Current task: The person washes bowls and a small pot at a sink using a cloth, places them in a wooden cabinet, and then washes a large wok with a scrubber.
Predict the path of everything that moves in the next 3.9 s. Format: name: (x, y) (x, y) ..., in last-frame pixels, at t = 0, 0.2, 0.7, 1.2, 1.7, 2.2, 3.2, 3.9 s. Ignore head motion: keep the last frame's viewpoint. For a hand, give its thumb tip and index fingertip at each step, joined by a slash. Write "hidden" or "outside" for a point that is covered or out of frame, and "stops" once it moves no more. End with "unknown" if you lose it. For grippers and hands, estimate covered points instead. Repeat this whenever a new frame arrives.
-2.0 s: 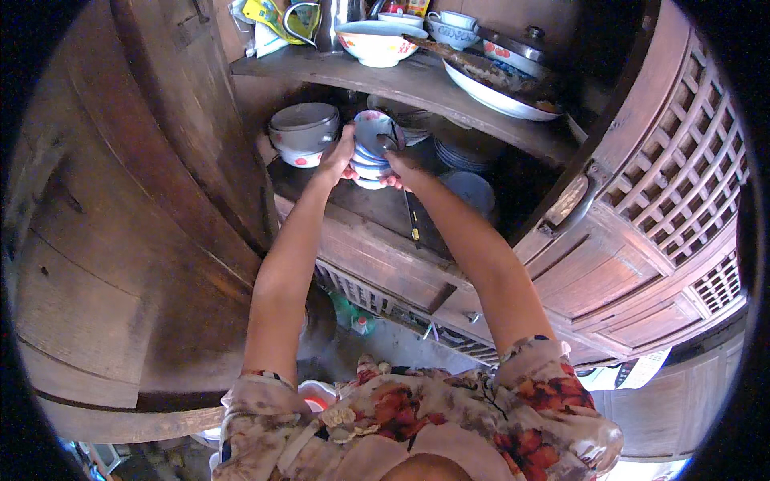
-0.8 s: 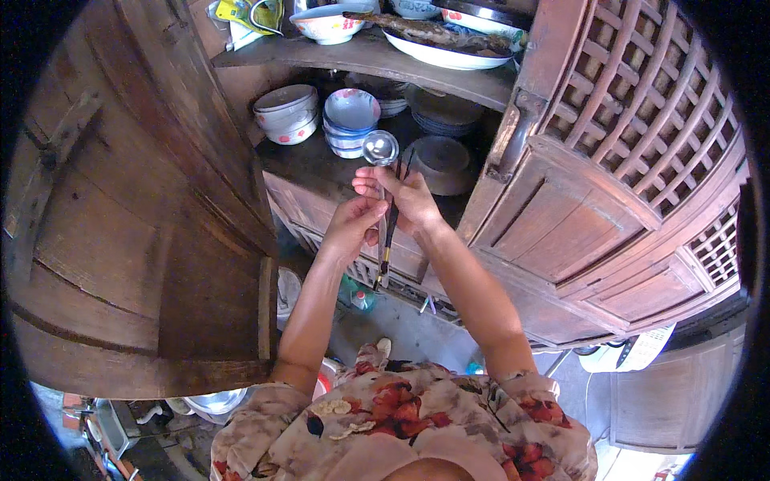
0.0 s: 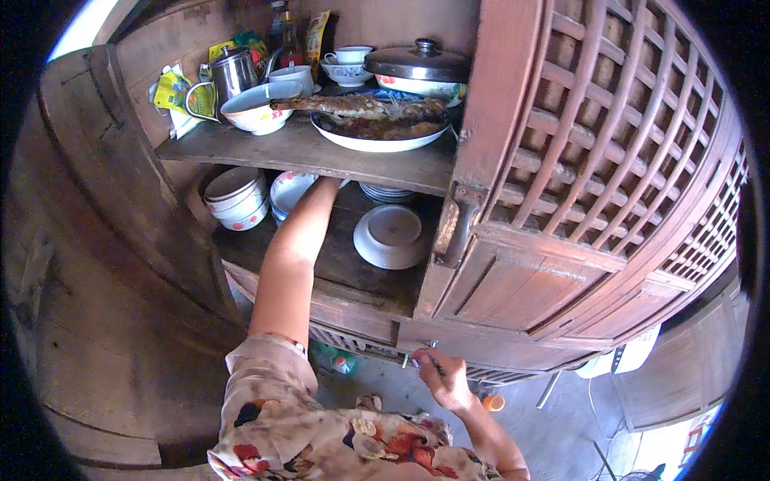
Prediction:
black chopsticks: (438, 367) (451, 365) (564, 376) (623, 398) (677, 366) hidden hidden hidden
left hand: (342, 135)/(351, 136) (352, 146)/(356, 148) (329, 217)/(331, 203) (562, 422)/(550, 439) (658, 384)/(642, 401) unknown
right hand: (424, 363)/(416, 355) (438, 360)/(430, 356) (561, 367)/(534, 391) (640, 377)/(616, 403) (678, 371)/(664, 367) unknown

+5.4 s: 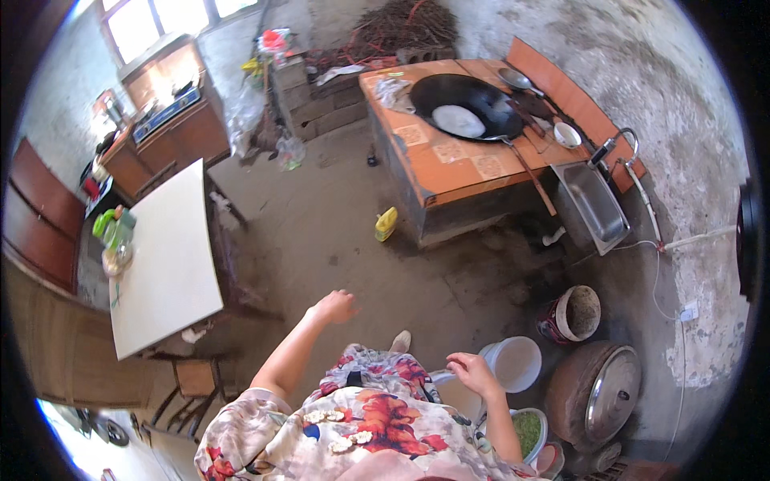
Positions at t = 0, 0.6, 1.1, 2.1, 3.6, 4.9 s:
grey-white dishcloth: (392, 94) (392, 94) (396, 102) (279, 227) (200, 219) (200, 219)
wooden-handled metal spatula: (527, 170) (527, 170) (527, 170) (527, 170) (527, 170) (485, 134)
left hand: (356, 312)/(350, 303) (362, 184)/(363, 166) (399, 114)/(395, 95) (274, 233)/(254, 242) (433, 157)/(427, 169) (507, 156)/(513, 166)
right hand: (453, 364)/(451, 359) (480, 268)/(479, 265) (490, 260)/(490, 262) (478, 238)/(474, 239) (528, 233)/(528, 227) (511, 151)/(516, 155)

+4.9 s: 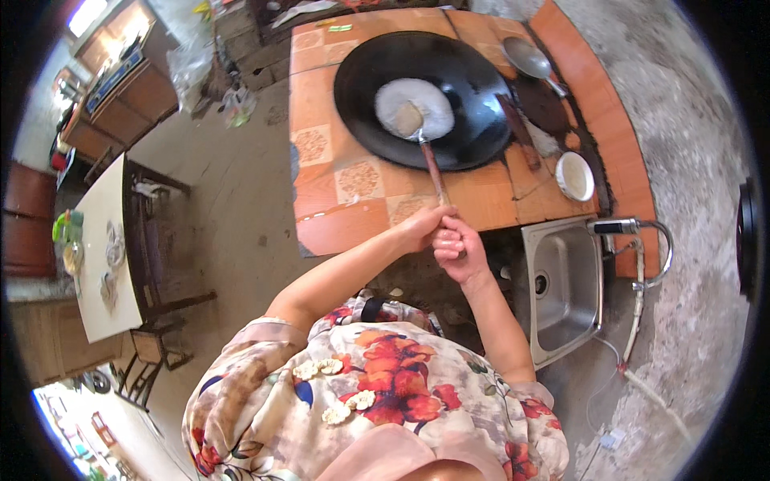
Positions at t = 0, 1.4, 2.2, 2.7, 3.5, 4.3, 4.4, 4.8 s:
wooden-handled metal spatula: (430, 159) (398, 133) (388, 137) (378, 132) stops
small white bowl: (574, 176) (578, 179) (595, 181) stops
left hand: (452, 208)/(457, 223) (362, 143)/(376, 147) (357, 153)/(362, 155) (342, 150)/(345, 147) (324, 382)/(326, 382) (324, 363)/(321, 364) (318, 359)/(316, 357) (306, 348)/(300, 343)
right hand: (449, 219)/(453, 229) (564, 196)/(561, 192) (590, 196)/(580, 193) (508, 145)/(509, 144) (502, 203)/(502, 200) (470, 288)/(466, 282) (465, 291)/(462, 286) (461, 300)/(456, 299)

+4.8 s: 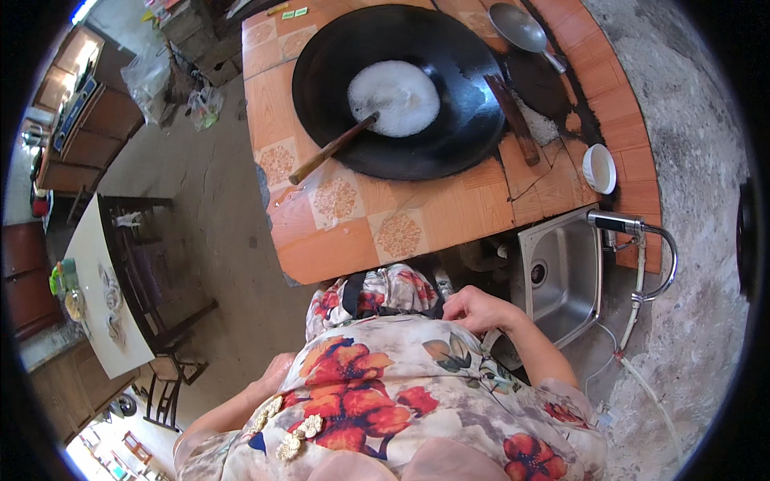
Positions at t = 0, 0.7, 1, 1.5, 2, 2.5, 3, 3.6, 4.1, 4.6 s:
wooden-handled metal spatula: (345, 139) (345, 139) (345, 139) (345, 139) (326, 110) stops
bamboo wok brush: (513, 119) (513, 119) (509, 118) (406, 102) (394, 91) (401, 91) (387, 117) (384, 126) (365, 132) (375, 151)
small white scrubbing rag: hidden hidden hidden hidden hidden hidden (445, 96) (377, 124) (408, 127) (371, 130)
left hand: (309, 374)/(302, 367) (311, 320)/(306, 316) (361, 173)/(349, 182) (394, 139)/(389, 139) (318, 128)/(318, 117) (376, 112)/(367, 94) (380, 132)/(384, 141) (379, 136)/(385, 138) (358, 142)/(372, 142) (366, 151)/(376, 152)
right hand: (451, 328)/(447, 325) (505, 203)/(505, 197) (524, 152)/(534, 147) (438, 122)/(442, 124) (407, 106)/(405, 92) (405, 126)/(402, 119) (423, 107)/(424, 104) (385, 134)/(380, 130) (417, 123)/(414, 120) (378, 128)/(373, 127)

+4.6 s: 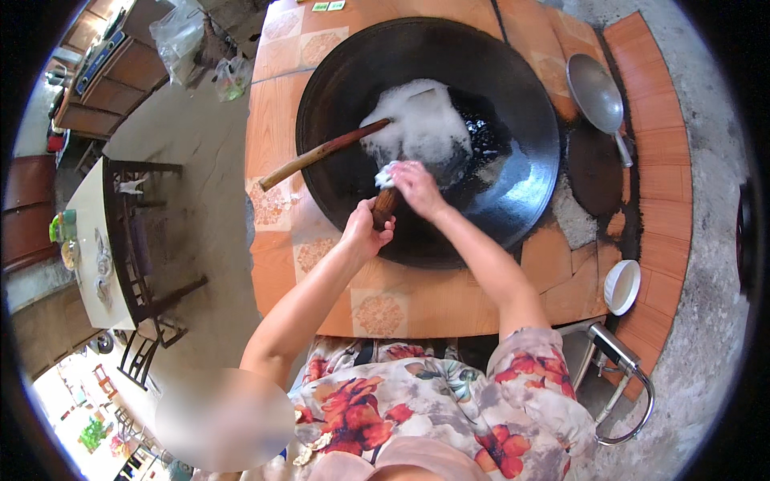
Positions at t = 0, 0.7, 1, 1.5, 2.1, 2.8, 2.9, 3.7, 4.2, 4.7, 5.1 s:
bamboo wok brush: (386, 200) (398, 182) (396, 194) (398, 184) (391, 199) (398, 207) (398, 202) (391, 196) (396, 188) (396, 194) (392, 184)
small white scrubbing rag: (386, 176) (395, 195) (413, 158) (427, 186) (459, 143) (415, 168) (434, 159) (401, 160) (419, 193) (433, 154) (417, 187)
left hand: (374, 202)/(386, 204) (381, 194)/(397, 199) (376, 202)/(393, 208) (380, 190)/(397, 202) (375, 205)/(396, 217) (371, 209)/(389, 222) (369, 206)/(388, 221) (366, 206)/(388, 212) (377, 193)/(396, 206) (366, 195)/(392, 211) (374, 193)/(393, 201)
right hand: (395, 177)/(390, 172) (409, 199)/(405, 193) (416, 164)/(413, 159) (437, 194)/(436, 189) (455, 153)/(453, 153) (420, 169)/(417, 168) (439, 157)/(436, 157) (411, 163)/(410, 161) (430, 191)/(434, 190) (439, 161)/(434, 157) (426, 190)/(424, 184)

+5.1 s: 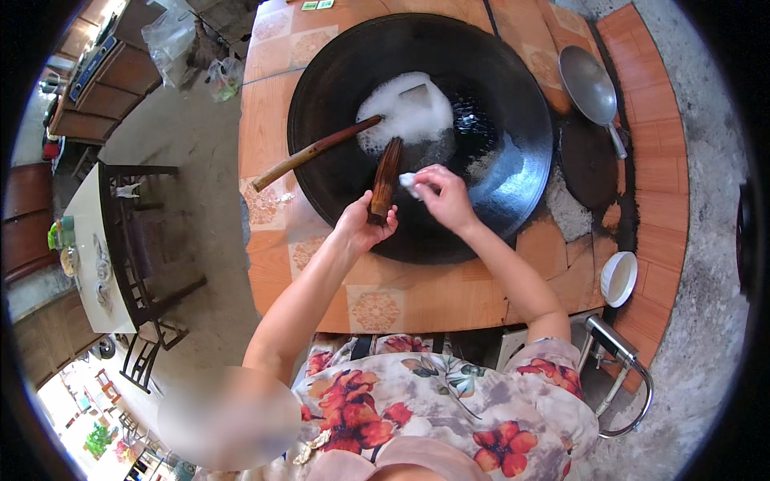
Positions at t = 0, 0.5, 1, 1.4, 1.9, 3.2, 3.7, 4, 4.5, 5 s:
bamboo wok brush: (385, 180) (391, 193) (383, 181) (386, 199) (386, 184) (388, 200) (383, 184) (390, 182) (384, 188) (414, 164)
small white scrubbing rag: (409, 183) (415, 151) (416, 190) (386, 165) (419, 182) (381, 179) (419, 178) (395, 198) (433, 146) (427, 172)
left hand: (367, 191)/(387, 198) (359, 192)/(382, 206) (374, 198)/(390, 200) (375, 208)/(390, 210) (370, 190)/(394, 198) (371, 194)/(388, 199) (369, 191)/(394, 196) (374, 187)/(394, 192) (369, 180)/(388, 194) (394, 141)/(427, 156)
right hand: (419, 186)/(416, 180) (424, 157)/(418, 155) (425, 185)/(418, 183) (394, 172)/(387, 167) (429, 179)/(426, 175) (399, 172)/(392, 166) (422, 176)/(421, 172) (408, 206)/(402, 200) (443, 150)/(437, 144) (437, 185)/(438, 175)

